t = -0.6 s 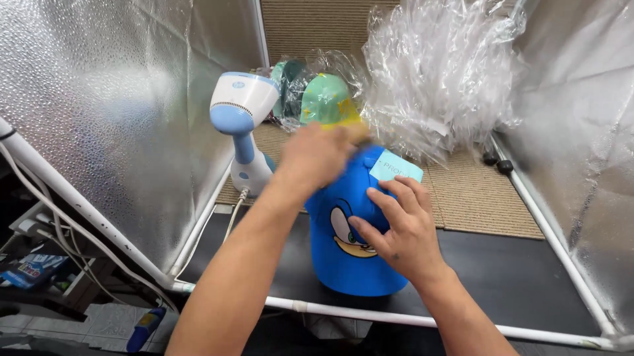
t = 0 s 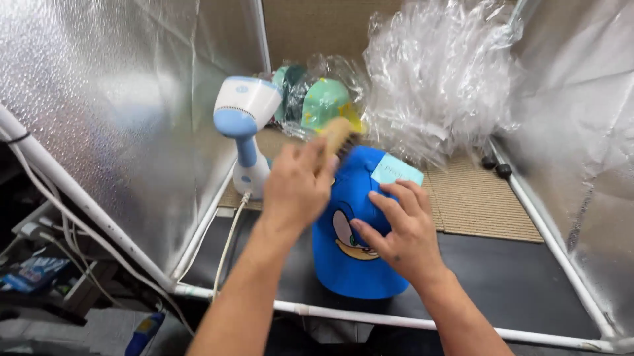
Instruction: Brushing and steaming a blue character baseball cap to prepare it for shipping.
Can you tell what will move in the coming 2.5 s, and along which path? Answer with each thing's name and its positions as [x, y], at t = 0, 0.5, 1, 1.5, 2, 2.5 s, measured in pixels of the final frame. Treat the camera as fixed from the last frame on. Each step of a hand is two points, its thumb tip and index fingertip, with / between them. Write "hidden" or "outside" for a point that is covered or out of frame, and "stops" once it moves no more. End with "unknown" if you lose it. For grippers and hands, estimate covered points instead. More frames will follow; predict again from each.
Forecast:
wooden-handled brush: [335, 140] [292, 182] [289, 186] [295, 195] [343, 153] [306, 174]
left hand: [332, 158]/[321, 142] [297, 200]/[283, 182] [286, 194]/[280, 186] [292, 200]/[289, 197] [338, 179]/[334, 153] [301, 175]/[296, 170]
right hand: [352, 220]/[371, 195] [353, 226]/[372, 196] [354, 228]/[374, 198] [351, 227]/[371, 199] [352, 226]/[372, 197] [354, 234]/[382, 195]

